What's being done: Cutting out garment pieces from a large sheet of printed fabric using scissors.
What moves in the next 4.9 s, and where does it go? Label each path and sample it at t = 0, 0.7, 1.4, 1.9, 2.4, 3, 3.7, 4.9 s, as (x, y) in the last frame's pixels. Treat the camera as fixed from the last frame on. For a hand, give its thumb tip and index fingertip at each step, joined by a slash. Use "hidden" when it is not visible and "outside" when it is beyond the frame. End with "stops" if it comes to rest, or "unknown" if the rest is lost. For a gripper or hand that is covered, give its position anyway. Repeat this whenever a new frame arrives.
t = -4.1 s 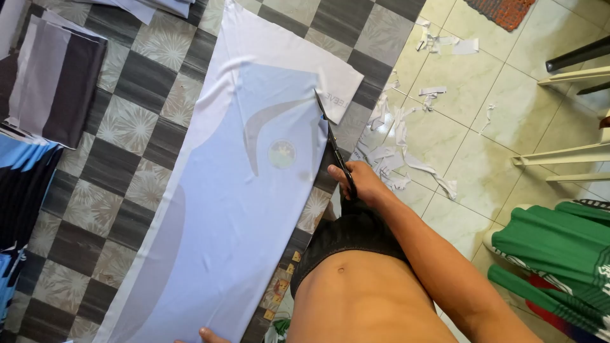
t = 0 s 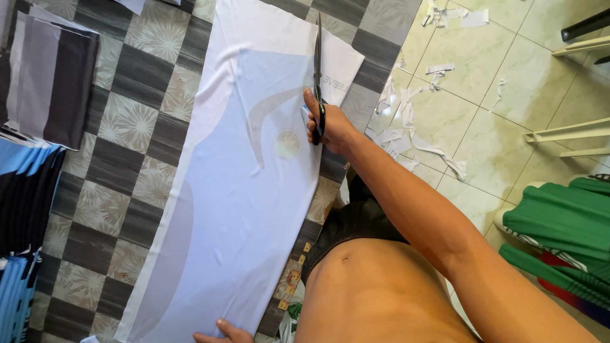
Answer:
black tailor's scissors: (318, 86) (373, 121) (372, 94) (365, 87) (360, 72) (356, 75) (463, 131) (372, 65)
light blue printed fabric panel: hidden (236, 202) (229, 205) (224, 187) (220, 170) (216, 194) (216, 232) (239, 219)
small white fabric scrap with lettering: hidden (342, 93) (342, 93) (342, 93) (342, 93) (342, 93) (397, 85) hidden
right hand: (305, 89)/(309, 116) (370, 134)/(375, 156) (371, 116)/(388, 134) (369, 117)/(384, 130) (360, 100)/(378, 115) (352, 94)/(366, 113) (449, 148)/(455, 164) (393, 81)/(408, 76)

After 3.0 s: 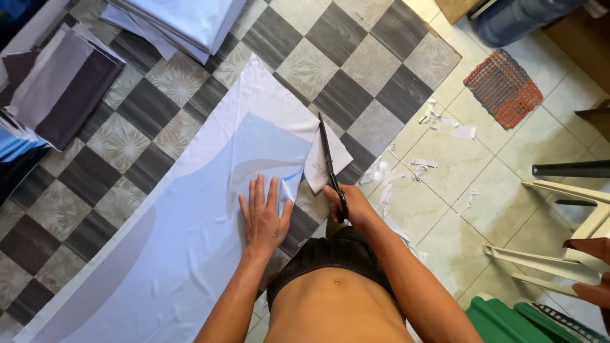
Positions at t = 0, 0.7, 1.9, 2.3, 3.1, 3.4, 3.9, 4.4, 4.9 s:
black tailor's scissors: (331, 170) (409, 244) (348, 164) (340, 161) (340, 161) (332, 155) (329, 154) (324, 151) (318, 149)
light blue printed fabric panel: (172, 233) (159, 266) (185, 262) stops
small white fabric scrap with lettering: (325, 160) (371, 180) hidden hidden hidden hidden hidden hidden hidden
left hand: (290, 202)/(275, 179) (299, 232)/(291, 211) (313, 196)/(296, 177) stops
right hand: (322, 185)/(331, 203) (393, 255)/(397, 269) (360, 185)/(376, 182) (350, 182)/(366, 178) (350, 184)/(369, 180) (340, 176)/(360, 175) (340, 177)/(360, 172) (334, 170)/(353, 167) (325, 169)/(345, 165)

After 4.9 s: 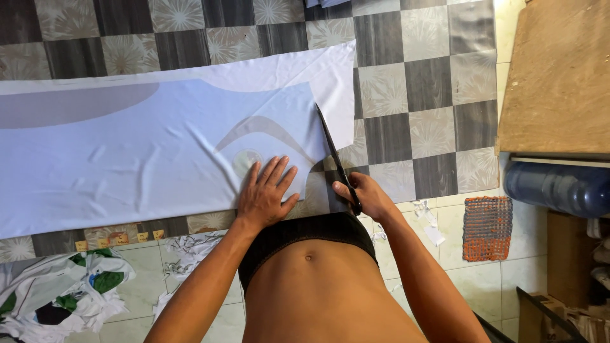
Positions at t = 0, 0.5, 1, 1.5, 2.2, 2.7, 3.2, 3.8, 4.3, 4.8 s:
black tailor's scissors: (337, 162) (333, 150) (327, 138) (323, 129) (319, 116) (314, 102) (333, 142) (356, 151) (360, 94) (353, 84)
light blue printed fabric panel: (148, 154) (148, 155) (146, 153) (147, 155) (148, 153) (147, 152) (145, 154) (128, 159) (141, 157) (144, 161)
left hand: (299, 195)/(297, 168) (300, 194)/(297, 168) (299, 195)/(296, 168) (301, 195)/(297, 168) (300, 196)/(296, 170) (300, 196)/(296, 170) (297, 176)/(289, 150) (297, 183)/(289, 155) (320, 169)/(303, 144) (337, 146)/(320, 122)
right hand: (330, 183)/(346, 193) (325, 170)/(340, 183) (318, 156)/(335, 171) (315, 145)/(333, 162) (310, 130)/(328, 147) (301, 119)/(320, 136) (327, 165)/(346, 180) (356, 167)/(374, 180) (376, 114)/(391, 112) (380, 100)/(388, 88)

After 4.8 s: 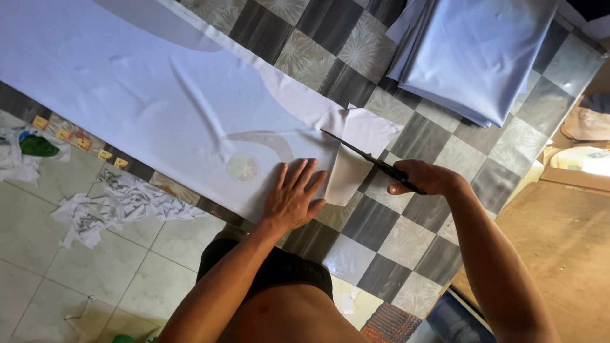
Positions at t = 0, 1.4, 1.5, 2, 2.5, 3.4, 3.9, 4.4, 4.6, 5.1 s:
black tailor's scissors: (375, 161) (378, 155) (378, 154) (374, 152) (367, 151) (362, 151) (354, 150) (348, 148) (348, 148) (339, 146)
light blue printed fabric panel: (152, 95) (159, 101) (158, 102) (161, 104) (159, 106) (158, 110) stops
right hand: (385, 192)/(398, 185) (393, 184)/(405, 175) (392, 184)/(405, 174) (391, 180)/(405, 174) (384, 181)/(394, 172) (374, 182)/(389, 176) (364, 182)/(381, 176) (355, 180)/(373, 175) (357, 179)/(375, 175) (345, 177)/(366, 175)

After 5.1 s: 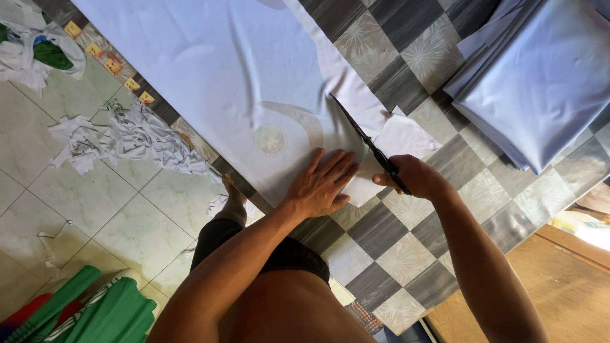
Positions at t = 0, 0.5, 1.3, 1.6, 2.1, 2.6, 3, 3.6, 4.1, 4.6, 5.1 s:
black tailor's scissors: (372, 146) (364, 140) (351, 134) (348, 131) (338, 124) (328, 124) (321, 117) (314, 104) (312, 95) (310, 85) (371, 171)
light blue printed fabric panel: (198, 55) (198, 55) (187, 28) stops
angular white fabric offcut: (400, 143) (400, 143) (400, 143) (400, 143) (400, 143) (400, 143) (400, 143) (400, 143) (400, 143) (400, 143) (397, 156)
left hand: (349, 196)/(360, 164) (348, 196)/(360, 163) (262, 172)/(252, 142) (221, 172)/(201, 146) (165, 214)/(157, 213) (149, 221)/(150, 222) (142, 214)/(143, 214) (141, 215)/(142, 215) (139, 218)/(142, 217) (145, 231)/(148, 229) (145, 222)/(145, 224)
right hand: (369, 179)/(388, 183) (359, 173)/(379, 177) (343, 164)/(363, 175) (337, 161)/(357, 174) (327, 154)/(349, 164) (313, 145)/(333, 168) (303, 138)/(318, 163) (295, 121)/(311, 147) (292, 108)/(309, 134) (292, 99)/(308, 126) (351, 186)/(359, 207)

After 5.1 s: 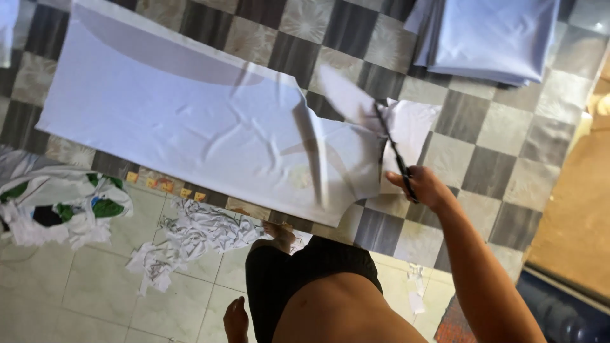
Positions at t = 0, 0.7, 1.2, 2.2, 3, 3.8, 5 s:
black tailor's scissors: (396, 154) (394, 285) (408, 212) (347, 115) (337, 114) (341, 111) (345, 114)
light blue printed fabric panel: (208, 129) (208, 129) (201, 125) (185, 120) (183, 124) (180, 125) (166, 117)
angular white fabric offcut: (410, 131) (324, 278) hidden hidden hidden hidden hidden
curved white fabric offcut: (349, 98) (353, 278) hidden hidden hidden hidden hidden
left hand: (239, 296)/(239, 299) (146, 154)/(116, 135) (134, 145)/(106, 127) (130, 138)/(99, 128) (129, 136)/(99, 128) (126, 133)/(98, 129) (214, 134)/(190, 109)
right hand: (387, 175)/(404, 189) (373, 298)/(386, 324) (399, 241)/(404, 245) (358, 144)/(374, 129) (346, 143)/(359, 115) (351, 140)/(365, 117) (353, 137)/(364, 134)

